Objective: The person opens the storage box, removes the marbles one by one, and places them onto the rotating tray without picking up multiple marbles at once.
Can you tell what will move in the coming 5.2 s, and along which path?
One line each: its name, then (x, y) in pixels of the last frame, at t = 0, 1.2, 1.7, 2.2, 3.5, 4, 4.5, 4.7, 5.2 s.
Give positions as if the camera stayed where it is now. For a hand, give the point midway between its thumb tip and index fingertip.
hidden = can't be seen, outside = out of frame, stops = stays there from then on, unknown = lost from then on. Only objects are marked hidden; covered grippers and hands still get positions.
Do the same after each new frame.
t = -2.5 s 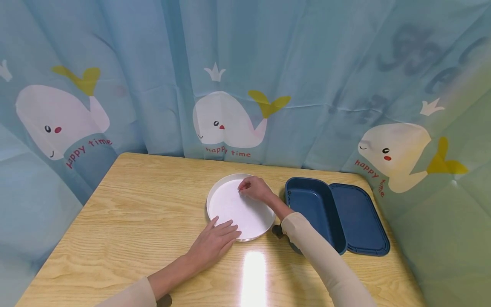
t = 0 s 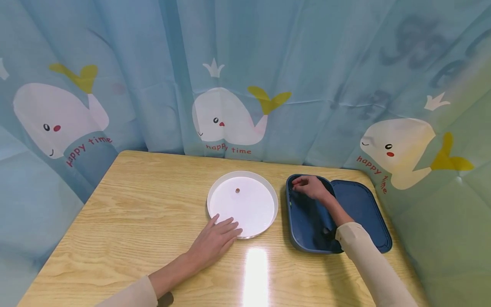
grayish glass marble: hidden (292, 191) (292, 190) (295, 189) (257, 184) (248, 186) (243, 190) (242, 190) (241, 193)
right hand: (294, 187) (293, 190) (293, 190) (296, 187) (256, 184) (248, 187) (244, 190) (243, 192) (241, 195)

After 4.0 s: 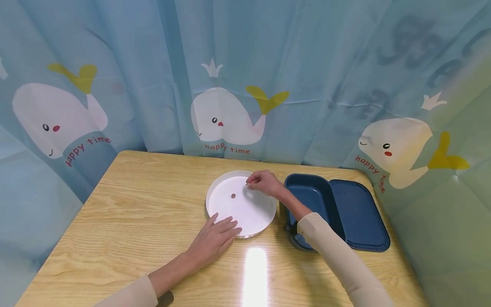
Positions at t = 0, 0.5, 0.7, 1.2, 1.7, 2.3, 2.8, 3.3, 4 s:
grayish glass marble: (247, 185) (242, 189) (241, 190) stops
right hand: (247, 186) (242, 190) (242, 191) (240, 194) (240, 194) (240, 194) (244, 184) (260, 176) (284, 181)

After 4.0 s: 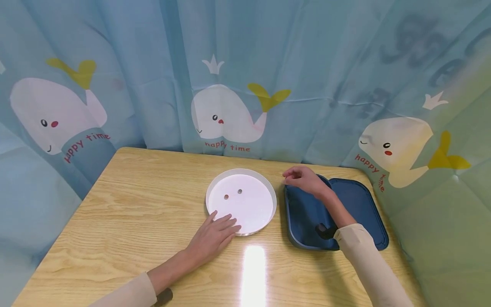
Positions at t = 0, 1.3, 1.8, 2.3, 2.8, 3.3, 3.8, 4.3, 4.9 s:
green glass marble: hidden (290, 193) (289, 190) (289, 189) (290, 187) (293, 177) (275, 177) (256, 183) (248, 188)
right hand: (284, 179) (289, 190) (288, 190) (288, 189) (290, 187) (293, 176) (275, 177) (256, 185) (247, 189)

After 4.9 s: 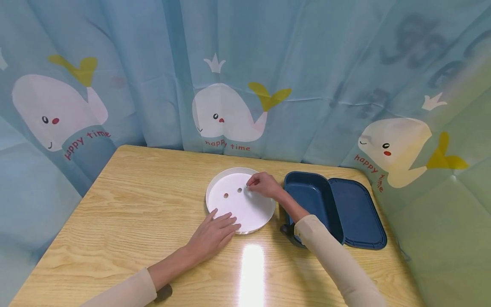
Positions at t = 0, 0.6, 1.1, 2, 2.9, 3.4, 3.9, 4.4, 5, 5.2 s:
right hand: (247, 188) (245, 191) (245, 192) (245, 192) (259, 175) (280, 176) (290, 185) (292, 191) stops

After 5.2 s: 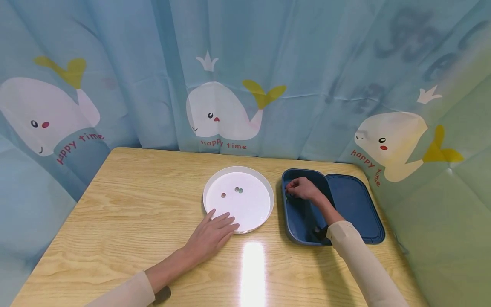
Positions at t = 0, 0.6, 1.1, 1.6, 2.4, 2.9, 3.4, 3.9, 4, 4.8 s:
blue glass marble: (288, 194) (288, 192) (289, 190) (290, 184) (272, 177) (252, 179) (243, 183) (241, 186) stops
right hand: (287, 191) (287, 190) (288, 188) (290, 183) (270, 177) (250, 180) (242, 183) stops

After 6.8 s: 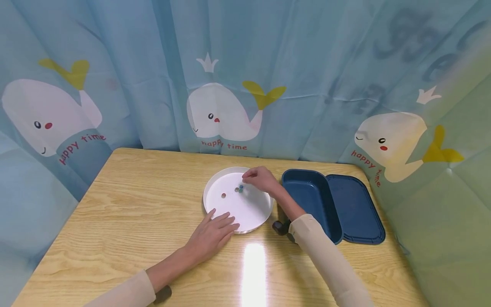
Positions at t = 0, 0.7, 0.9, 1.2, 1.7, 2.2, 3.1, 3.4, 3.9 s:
dark glass marble: hidden hidden hidden hidden (288, 195) (288, 195) (287, 193) (287, 192) (288, 183)
right hand: (242, 180) (262, 178) (269, 179) (281, 181) (286, 190) (288, 195) (286, 195) (286, 193) (288, 183)

